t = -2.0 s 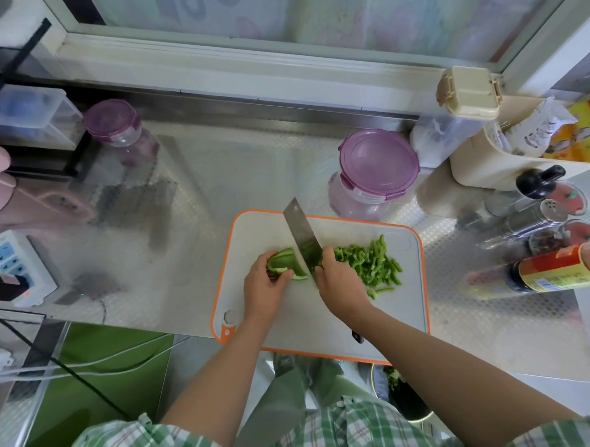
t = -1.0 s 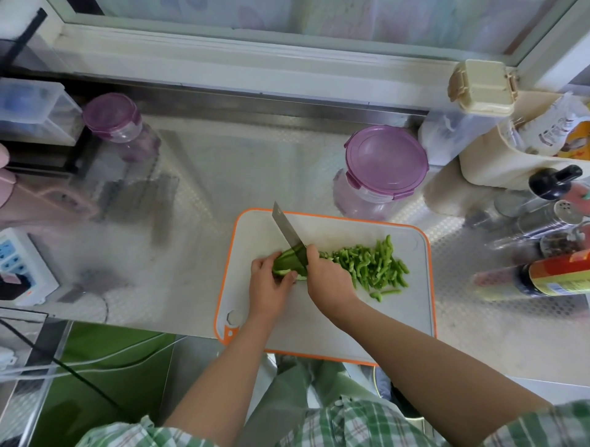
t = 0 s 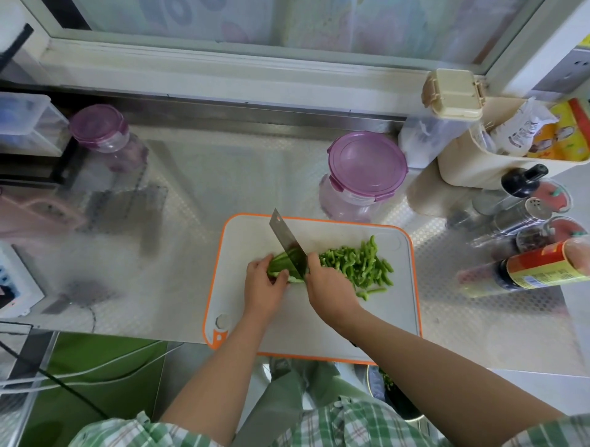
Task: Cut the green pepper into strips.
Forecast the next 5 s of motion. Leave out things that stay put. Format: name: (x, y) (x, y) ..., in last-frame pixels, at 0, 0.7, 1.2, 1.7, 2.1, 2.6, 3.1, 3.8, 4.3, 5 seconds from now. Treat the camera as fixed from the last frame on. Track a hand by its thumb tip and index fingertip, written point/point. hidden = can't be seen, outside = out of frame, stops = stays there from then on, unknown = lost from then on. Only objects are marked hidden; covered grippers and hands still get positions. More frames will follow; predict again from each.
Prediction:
left hand: (282, 271)/(270, 253) (283, 276)/(270, 256) (283, 274)/(271, 262) (283, 275)/(272, 262) (282, 279)/(271, 264) (284, 275)/(274, 262) stops
right hand: (315, 276)/(311, 265) (308, 265)/(309, 252) (306, 273)/(308, 263) (311, 281)/(304, 259) (304, 265)/(306, 255) (303, 273)/(306, 261) (307, 279)/(303, 260) (307, 261)/(312, 254) (304, 272)/(306, 262) (302, 264)/(302, 253)

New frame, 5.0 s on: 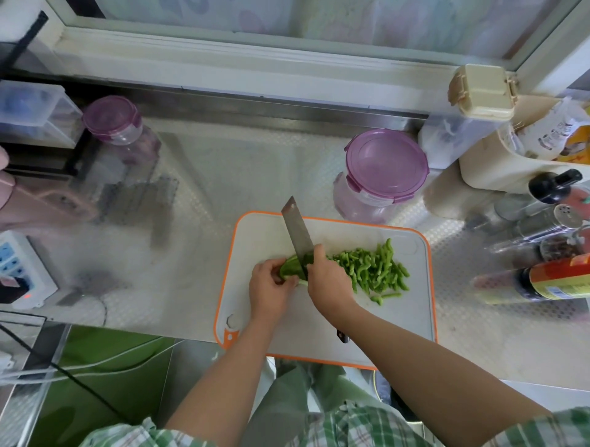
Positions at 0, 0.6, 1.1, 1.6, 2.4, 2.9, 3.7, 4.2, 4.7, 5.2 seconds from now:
right hand: (315, 266)/(316, 254) (327, 280)/(324, 262) (321, 270)/(325, 264) (318, 270)/(320, 261) (323, 279)/(321, 263) (315, 265)/(317, 255) (315, 273)/(319, 265) (307, 266)/(310, 252) (311, 269)/(316, 259) (310, 277)/(310, 266)

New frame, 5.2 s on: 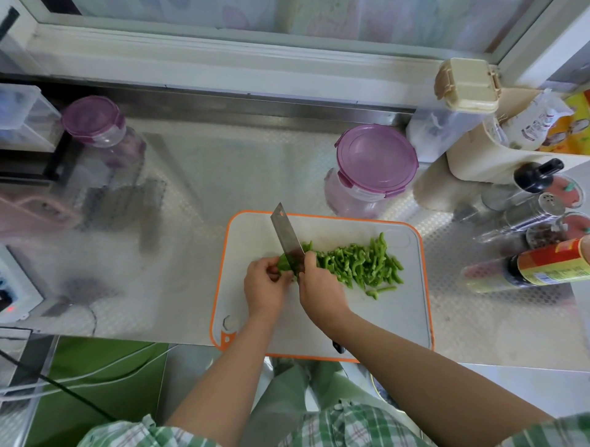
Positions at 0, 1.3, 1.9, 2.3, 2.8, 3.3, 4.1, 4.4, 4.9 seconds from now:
right hand: (305, 275)/(306, 264) (310, 272)/(310, 264) (305, 265)/(305, 251) (308, 265)/(313, 252) (303, 270)/(307, 267) (307, 272)/(302, 262) (301, 266)/(303, 260) (300, 270)/(303, 267) (303, 272)/(300, 264)

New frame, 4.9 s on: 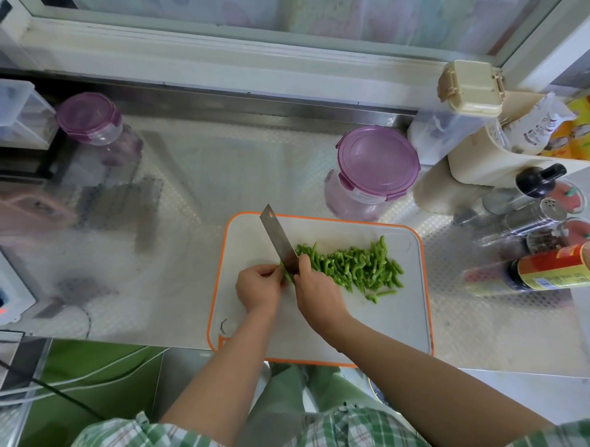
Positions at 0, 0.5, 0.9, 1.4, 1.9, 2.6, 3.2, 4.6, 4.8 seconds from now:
cleaver with black handle: (282, 243) (277, 241) (277, 241) (287, 238) (282, 246) (278, 240) (320, 227) (308, 270) (316, 253)
green pepper: (286, 273) (286, 275) (285, 274) (286, 272) (285, 277) (320, 272) (350, 268) stops
left hand: (282, 270)/(285, 270) (280, 268)/(285, 271) (281, 270)/(283, 269) (280, 272)/(282, 271) (281, 270)/(282, 268) (282, 270)/(283, 270) (286, 241)/(295, 259) (278, 250)/(295, 272) (296, 230)/(306, 253)
right hand: (302, 275)/(300, 268) (300, 273)/(294, 260) (299, 276)/(294, 259) (303, 270)/(302, 261) (301, 278)/(299, 270) (296, 274)/(293, 262) (332, 260)/(332, 246) (339, 293)/(332, 255) (337, 296)/(329, 262)

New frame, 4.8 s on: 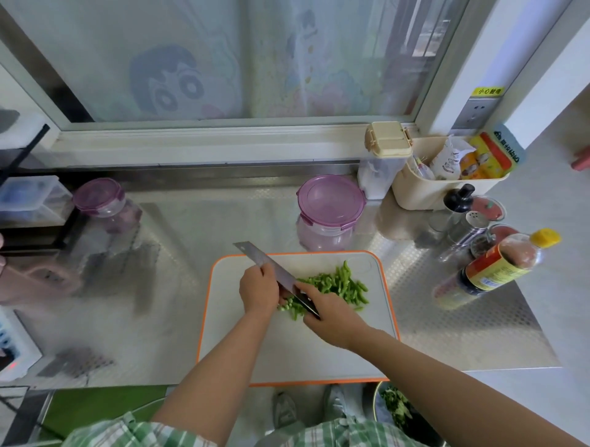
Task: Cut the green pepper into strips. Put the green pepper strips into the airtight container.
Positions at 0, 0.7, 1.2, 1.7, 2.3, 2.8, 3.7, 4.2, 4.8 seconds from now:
cleaver with black handle: (274, 270) (308, 261) (219, 298) (221, 296) (188, 303) (172, 298) (172, 306) stops
clear round plastic container: (328, 217) (328, 217) (328, 217) (328, 217) (328, 217) (328, 217) (312, 217) (304, 221) (313, 239)
large purple clip-on lid: (331, 200) (331, 200) (331, 200) (331, 200) (331, 200) (331, 200) (311, 203) (301, 208) (313, 231)
left hand: (264, 260)/(276, 280) (284, 283)/(286, 289) (207, 309)/(214, 311) (229, 314)/(205, 305) (173, 337)/(165, 329) (186, 314)/(171, 306) (304, 212)/(293, 230) (305, 219)/(279, 228) (298, 234)/(287, 229)
right hand: (302, 310)/(294, 284) (326, 290)/(321, 295) (251, 323)/(243, 309) (311, 298)/(302, 294) (256, 321)/(246, 313) (267, 306)/(258, 301) (332, 217)/(334, 225) (326, 219)/(332, 232) (349, 220)/(348, 235)

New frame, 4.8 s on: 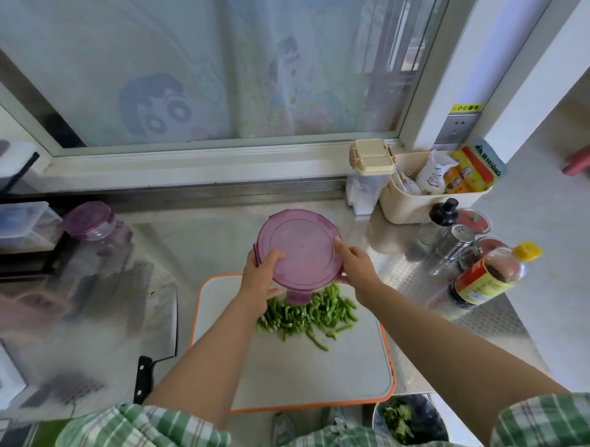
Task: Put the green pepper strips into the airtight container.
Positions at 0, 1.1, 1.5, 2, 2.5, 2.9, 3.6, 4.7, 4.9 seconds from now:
clear round plastic container: (300, 258) (310, 289) (312, 303) (322, 279) (329, 311) (317, 290) (290, 274) (300, 273) (335, 283)
large purple clip-on lid: (300, 250) (312, 285) (315, 302) (327, 271) (337, 313) (334, 285) (308, 255) (329, 232) (329, 232)
left hand: (283, 254)/(272, 248) (293, 271)/(286, 262) (304, 282)/(297, 275) (307, 279)/(308, 277) (314, 306)/(319, 294) (297, 251)/(327, 272) (276, 244)/(279, 251) (256, 257)/(285, 264) (283, 282)/(306, 298)
right hand: (333, 238)/(333, 253) (331, 256)/(345, 269) (337, 251)/(339, 258) (364, 239)/(366, 264) (344, 247)/(358, 269) (367, 258)/(357, 274) (312, 285)/(308, 244) (329, 282)/(326, 274) (370, 296)/(366, 290)

